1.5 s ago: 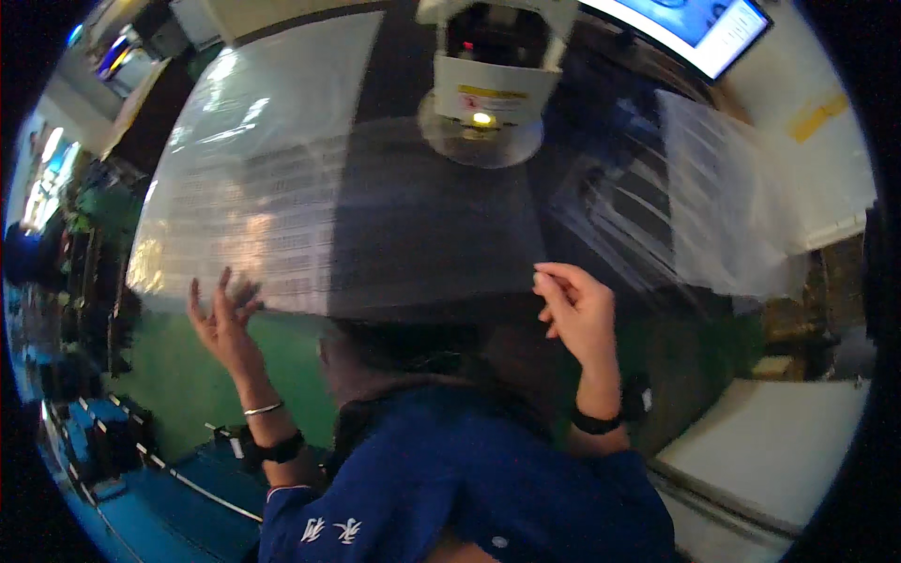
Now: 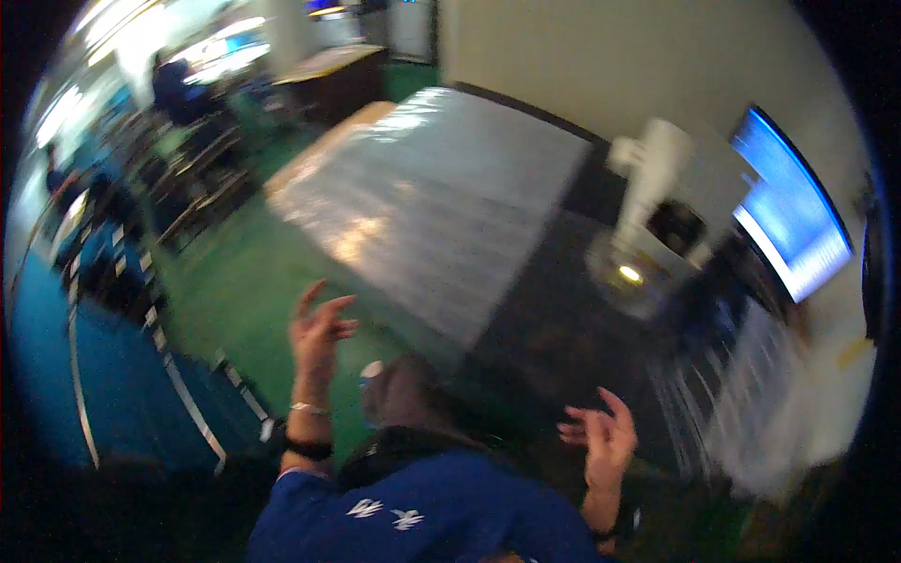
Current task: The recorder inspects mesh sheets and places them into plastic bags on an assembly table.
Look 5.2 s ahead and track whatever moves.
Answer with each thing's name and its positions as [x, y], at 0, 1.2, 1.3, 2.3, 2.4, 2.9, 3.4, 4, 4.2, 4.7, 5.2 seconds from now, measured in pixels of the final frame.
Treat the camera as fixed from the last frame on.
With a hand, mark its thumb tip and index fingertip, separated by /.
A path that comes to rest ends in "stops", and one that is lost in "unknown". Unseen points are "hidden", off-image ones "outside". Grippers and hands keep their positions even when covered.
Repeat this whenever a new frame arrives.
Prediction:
clear printed mesh sheet: [472, 310] [568, 405] [570, 406] [622, 422] [623, 421] [625, 421] [629, 427] [646, 413] [630, 421] [623, 389] [466, 168]
left hand: [330, 305]/[322, 282] [447, 357]/[451, 341] [442, 361]/[446, 342] [496, 428]/[519, 404] [499, 426]/[522, 402] [501, 423]/[525, 401] [511, 427]/[531, 403] [514, 419]/[534, 392] [493, 399]/[514, 363] [433, 412]/[457, 349] [285, 220]/[322, 222]
right hand: [593, 413]/[601, 390] [702, 526]/[712, 513] [696, 538]/[710, 521] [701, 562]/[711, 550] [702, 561]/[712, 548] [702, 561]/[713, 549] outside/[707, 551] outside/[708, 554] outside/[714, 557] [707, 481]/[718, 450] [712, 420]/[710, 389]

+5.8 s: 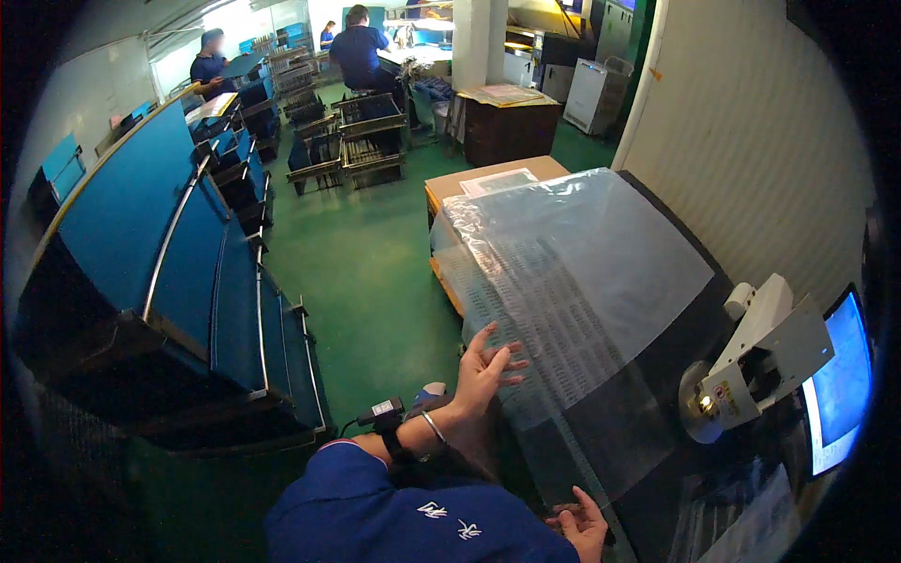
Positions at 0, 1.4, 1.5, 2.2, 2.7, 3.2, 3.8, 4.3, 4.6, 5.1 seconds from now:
clear printed mesh sheet: [570, 359] [606, 384] [606, 384] [609, 381] [586, 369] [583, 362] [621, 438] [636, 512] [646, 521] [658, 516]
left hand: [506, 349]/[496, 325] [494, 318]/[485, 296] [495, 318]/[486, 296] [502, 316]/[494, 295] [512, 324]/[498, 303] [502, 329]/[494, 310] [504, 355]/[504, 341] [547, 439]/[564, 427] [542, 473]/[574, 459] [574, 475]/[610, 457]
right hand: [558, 516]/[576, 486] [640, 502]/[639, 499] [641, 501]/[641, 498] [646, 498]/[645, 494] [648, 499]/[648, 495] [661, 500]/[670, 487] outside unknown

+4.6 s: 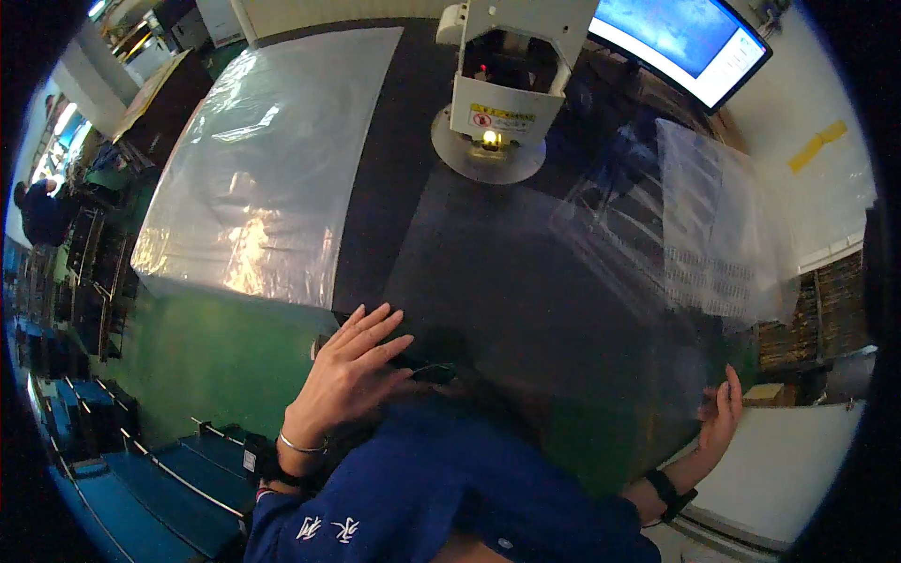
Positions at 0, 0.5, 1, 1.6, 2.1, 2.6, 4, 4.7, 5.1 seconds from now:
clear printed mesh sheet: [570, 289] [578, 272] [584, 264] [585, 260] [588, 262] [596, 263] [667, 233] [667, 233] hidden
large stack of translucent plastic bags: [268, 169] [268, 169] [268, 169] [268, 169] [268, 169] [268, 169] [268, 169] [256, 212] [295, 187]
left hand: [403, 376]/[409, 339] [434, 345]/[444, 296] [442, 316]/[448, 268] unknown
right hand: [731, 380]/[732, 365] [731, 375]/[733, 360] [729, 367]/[734, 351] [731, 364]/[734, 350] [732, 362]/[734, 348] [737, 369]/[741, 353] [614, 228]/[609, 218] [436, 207]/[427, 200] [393, 165]/[402, 157]

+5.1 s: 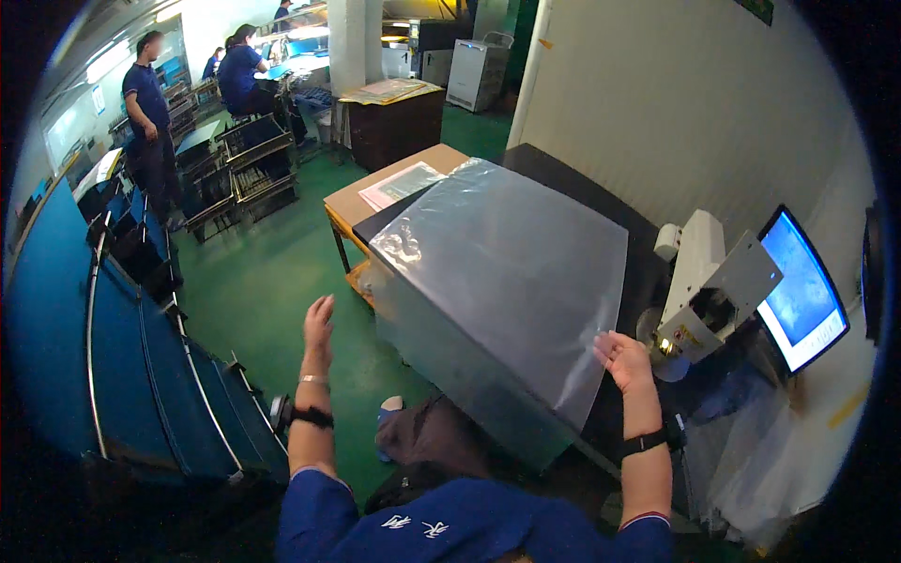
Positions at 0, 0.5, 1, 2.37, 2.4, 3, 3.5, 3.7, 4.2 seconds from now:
large stack of translucent plastic bags: [504, 289] [510, 294] [517, 325] [517, 433] stops
left hand: [327, 303]/[326, 295] [392, 259]/[386, 271] [371, 316]/[376, 322] [271, 362]/[283, 350] stops
right hand: [611, 332]/[612, 328] [606, 377]/[596, 373] [638, 397]/[632, 403] [733, 474]/[721, 466] [733, 474]/[721, 466] [730, 465]/[718, 462] stops

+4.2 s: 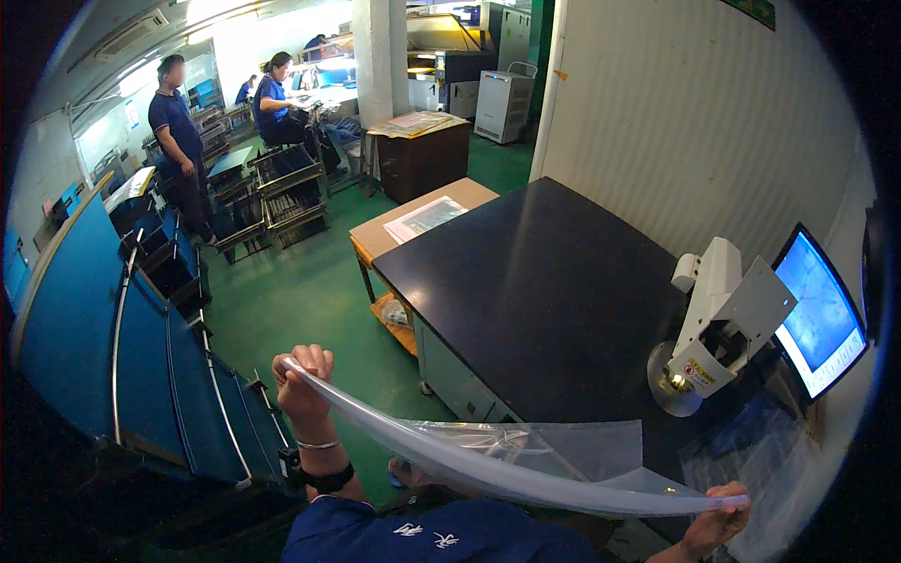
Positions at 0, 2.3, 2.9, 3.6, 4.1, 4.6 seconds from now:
large stack of translucent plastic bags: [512, 462] [754, 556] hidden hidden [751, 527] [765, 520]
loose bunch of translucent plastic bags: [777, 493] [777, 493] [777, 493] [777, 493] [777, 493] [745, 516]
left hand: [285, 377]/[296, 366] [553, 272]/[541, 250] unknown

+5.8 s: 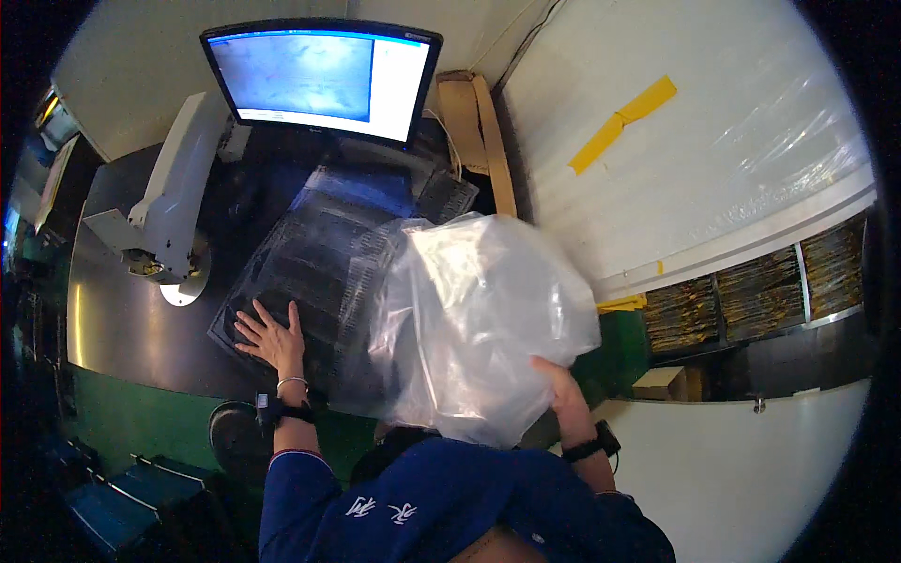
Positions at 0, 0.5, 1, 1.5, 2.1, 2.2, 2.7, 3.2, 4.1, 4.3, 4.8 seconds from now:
large stack of translucent plastic bags: [496, 324] [551, 343] [620, 393] [623, 417] [620, 401] [618, 401] [611, 394] [601, 391] [588, 405] stops
loose bunch of translucent plastic bags: [458, 324] [519, 355] [612, 395] [617, 409] [614, 397] [612, 398] [604, 392] [586, 392] [577, 395] [581, 398] [575, 405]
stack of printed mesh sheets: [317, 281] [317, 281] [317, 281] [314, 272] [330, 275] [331, 280] [316, 275] [316, 275] [340, 272] [338, 266] [322, 271]
small gray box: hidden hidden hidden hidden [440, 243] [443, 244] [428, 216] [447, 245] stops
left hand: [290, 307]/[252, 302] [287, 309]/[249, 307] [445, 290]/[418, 281] [424, 230]/[398, 237] [455, 249]/[422, 246] [459, 251]/[426, 246] [428, 221]/[424, 232] [424, 258]/[406, 256] [396, 323]/[371, 291] [419, 291]/[418, 253] [380, 266]/[353, 243]
right hand: [550, 355]/[539, 348] [598, 399]/[594, 393] [650, 433]/[646, 428] [646, 461]/[644, 455] [644, 451]/[643, 441] [644, 449]/[643, 440] [638, 440]/[633, 431] [628, 437]/[623, 430] [621, 448]/[620, 438] stops

